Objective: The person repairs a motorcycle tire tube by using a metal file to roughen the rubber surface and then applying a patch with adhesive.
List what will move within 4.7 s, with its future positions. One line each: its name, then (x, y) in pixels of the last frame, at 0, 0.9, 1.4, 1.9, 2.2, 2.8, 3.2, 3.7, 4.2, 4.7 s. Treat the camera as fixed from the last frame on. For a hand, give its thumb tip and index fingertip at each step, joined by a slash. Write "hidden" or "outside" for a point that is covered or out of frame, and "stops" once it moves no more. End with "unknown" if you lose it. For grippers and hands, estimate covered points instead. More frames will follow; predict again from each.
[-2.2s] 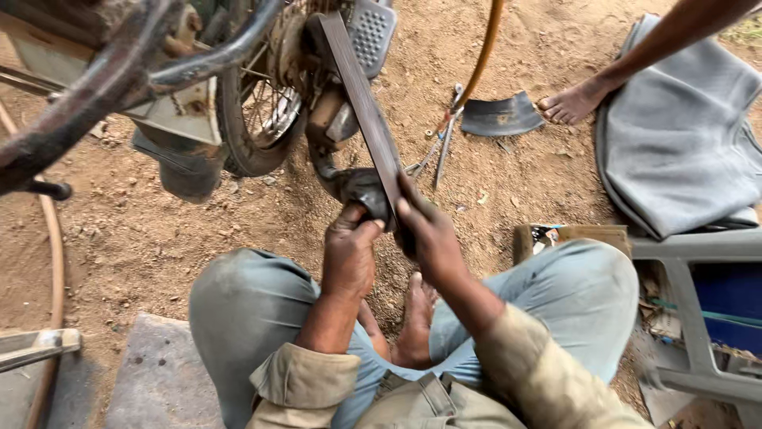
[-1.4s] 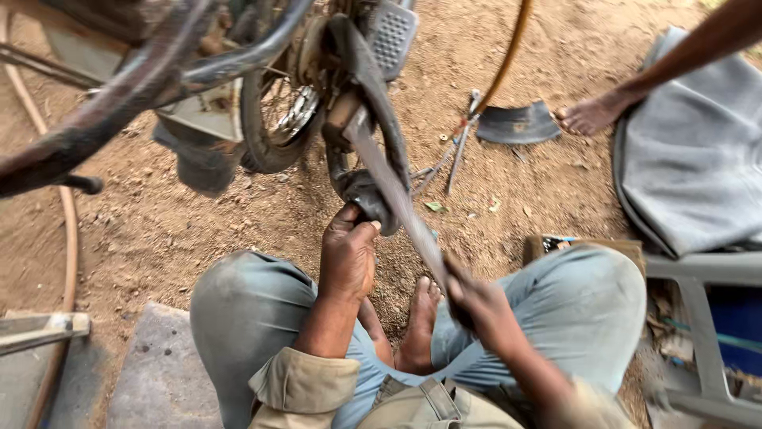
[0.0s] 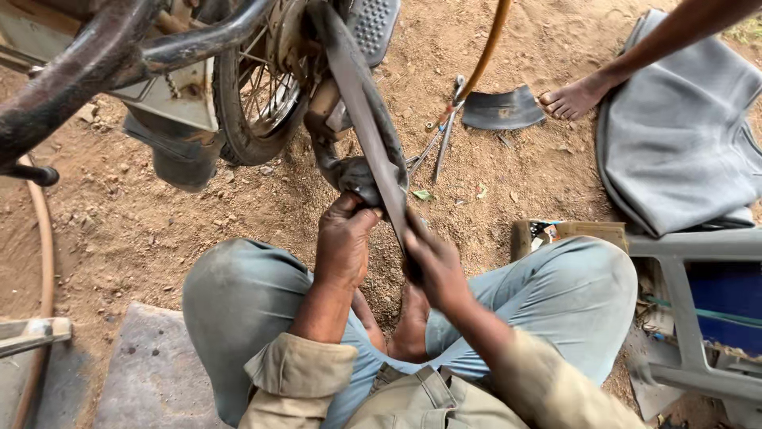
long flat metal file: (379, 161) (376, 176) (409, 242) (421, 237) (378, 108) (370, 104) (386, 186) (412, 234) (416, 241) (418, 225)
left hand: (378, 212)/(375, 195) (365, 207)/(353, 184) (364, 209)/(359, 183) (374, 207)/(371, 182) (381, 210)/(381, 185) (379, 200)/(376, 180) (375, 196)/(371, 180) (381, 197)/(375, 177) (383, 200)/(381, 179) (377, 201)/(376, 179)
right hand: (412, 241)/(411, 215) (416, 241)/(411, 211) (441, 291)/(434, 263) (450, 284)/(446, 255) (409, 205)/(409, 176) (411, 207)/(409, 178) (420, 263)/(419, 234) (436, 284)/(434, 255) (441, 290)/(437, 262) (443, 276)/(441, 248)

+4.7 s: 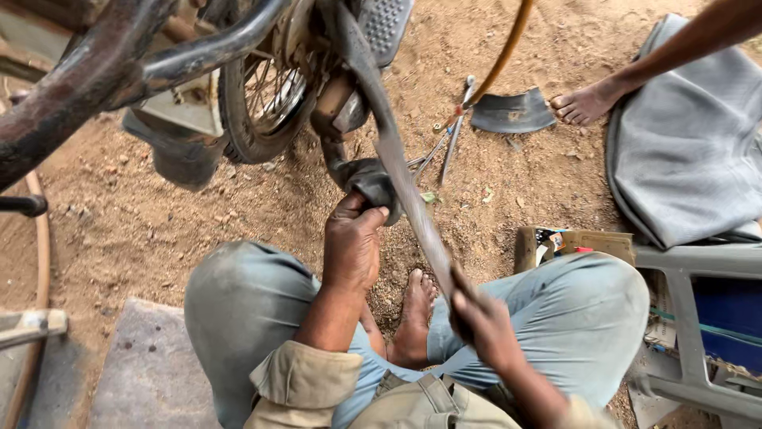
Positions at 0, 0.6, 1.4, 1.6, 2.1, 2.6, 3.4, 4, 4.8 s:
long flat metal file: (425, 232) (425, 232) (398, 141) (420, 149) (386, 104) (394, 137) (405, 203) (385, 143) (419, 233)
black rubber inner tube: (370, 184) (370, 181) (380, 186) (388, 185) (380, 183) (385, 193) (368, 180) (363, 182) (358, 180)
left hand: (386, 209)/(385, 187) (390, 212)/(387, 183) (399, 217)/(400, 190) (395, 217)/(396, 189) (393, 217)/(396, 196) (405, 224)/(408, 201) (390, 215)/(383, 194) (387, 212)/(387, 199) (381, 212)/(376, 194)
right hand: (450, 285)/(448, 256) (454, 293)/(450, 266) (425, 231)/(426, 203) (446, 234)/(442, 208) (419, 216)/(416, 187) (426, 233)/(423, 202) (445, 267)/(439, 288) (420, 234)/(412, 261) (454, 279)/(453, 309)

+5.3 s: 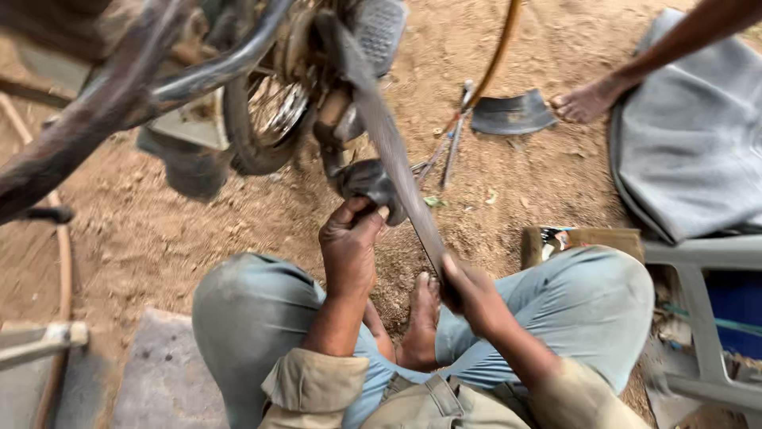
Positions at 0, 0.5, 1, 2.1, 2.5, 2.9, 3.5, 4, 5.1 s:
long flat metal file: (407, 193) (400, 143) (388, 124) (375, 132) (398, 212) (417, 240) (421, 259) (429, 235) (417, 212)
black rubber inner tube: (368, 184) (376, 185) (373, 179) (364, 187) (362, 183) (359, 186) (361, 182) (380, 194) (374, 191)
right hand: (448, 260)/(446, 291) (436, 233)/(433, 269) (424, 218)/(419, 249) (418, 223)/(412, 252) (431, 279)/(428, 309) (450, 287)/(449, 316) (452, 301)/(455, 333) (459, 286)/(460, 321) (451, 272)/(452, 305)

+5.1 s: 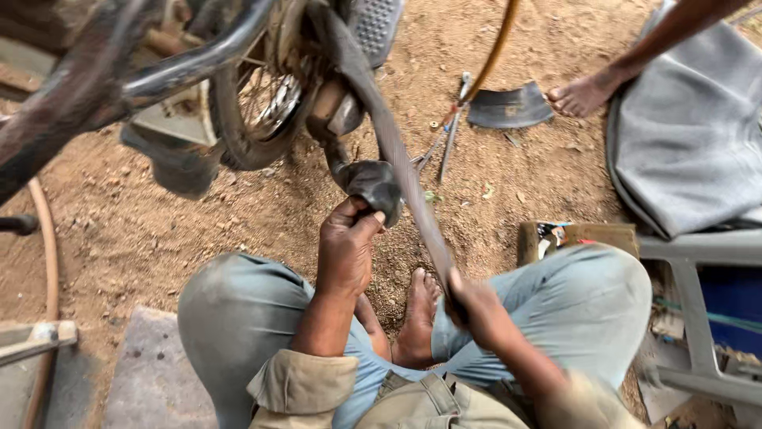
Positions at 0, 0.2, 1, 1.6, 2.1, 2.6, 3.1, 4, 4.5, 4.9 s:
long flat metal file: (417, 206) (398, 204) (405, 135) (420, 165) (397, 120) (395, 114) (396, 133) (418, 252) (425, 248) (407, 130)
left hand: (382, 215)/(380, 202) (385, 217)/(385, 206) (388, 219)/(389, 201) (389, 222)/(389, 200) (387, 221)/(389, 198) (392, 220)/(395, 197) (396, 221)/(400, 204) (385, 215)/(383, 203) (385, 215)/(380, 204) (396, 218)/(392, 204)
right hand: (451, 267)/(451, 301) (432, 275)/(428, 306) (438, 221)/(431, 252) (450, 239)/(446, 267) (433, 220)/(429, 250) (431, 210)/(424, 244) (426, 227)/(420, 252) (445, 297)/(443, 331) (456, 293)/(457, 328) (440, 228)/(435, 260)

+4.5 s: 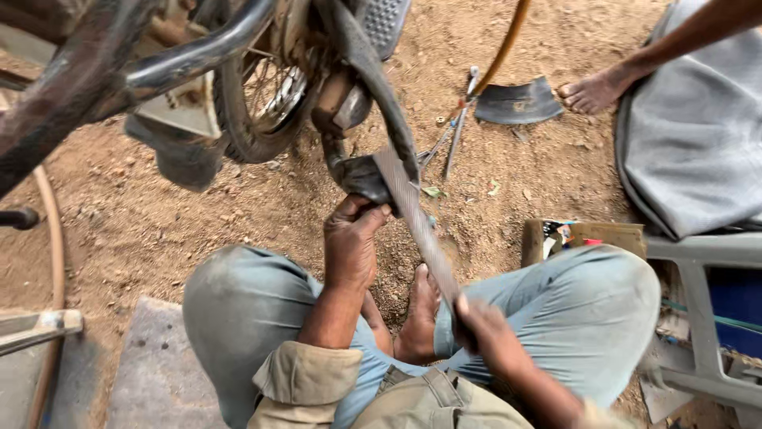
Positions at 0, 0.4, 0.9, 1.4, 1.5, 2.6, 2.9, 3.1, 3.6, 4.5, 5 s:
long flat metal file: (425, 242) (407, 122) (385, 116) (374, 125) (399, 123) (437, 95) (446, 102) (481, 102) (498, 107) (459, 105) (470, 112)
black rubber inner tube: (364, 179) (384, 180) (366, 175) (359, 179) (372, 173) (384, 196) (381, 196) (386, 195) (380, 186) (394, 195) (385, 195)
left hand: (385, 209)/(379, 197) (396, 212)/(392, 196) (390, 207)/(389, 200) (387, 205)/(385, 200) (386, 205)/(384, 197) (337, 194)/(370, 196) (347, 185)/(365, 184) (358, 178)/(372, 184) (345, 178)/(357, 175) (380, 197)/(387, 188) (396, 233)/(371, 196)
right hand: (456, 286)/(457, 322) (441, 221)/(436, 254) (420, 208)/(413, 238) (416, 220)/(409, 250) (431, 220)/(426, 248) (421, 190)/(408, 182) (421, 197)/(410, 195) (426, 200)/(418, 194) (470, 170)/(456, 192) (425, 192)/(421, 198) (437, 199)/(430, 197)

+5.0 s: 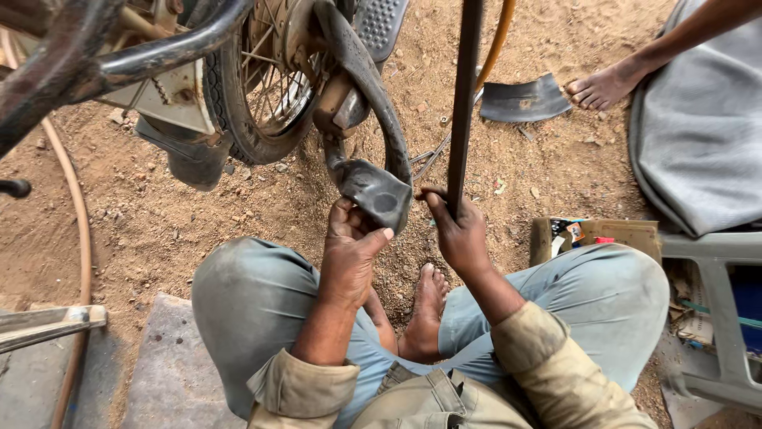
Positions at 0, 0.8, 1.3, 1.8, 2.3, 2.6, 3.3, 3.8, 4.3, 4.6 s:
long flat metal file: (463, 110) (430, 268) (394, 197) (386, 140) (379, 113) (417, 248) (363, 139) (386, 191) (404, 235) (385, 139)
black rubber inner tube: (377, 194) (348, 186) (352, 187) (365, 186) (369, 181) (359, 182) (352, 181) (353, 181) (354, 181) (364, 182)
left hand: (388, 232)/(364, 195) (362, 219)/(352, 207) (370, 215)/(360, 206) (377, 215)/(373, 209) (383, 215)/(380, 211) (379, 211)/(371, 205) (374, 210)/(371, 206) (376, 213)/(370, 208) (377, 210)/(374, 204) (374, 210)/(372, 202)
right hand: (430, 198)/(425, 196) (461, 322)/(461, 290) (431, 267)/(434, 233) (420, 230)/(423, 200) (415, 227)/(420, 198) (444, 304)/(448, 271) (401, 240)/(407, 208) (422, 271)/(424, 242) (429, 292)/(432, 261) (420, 237)/(423, 210)

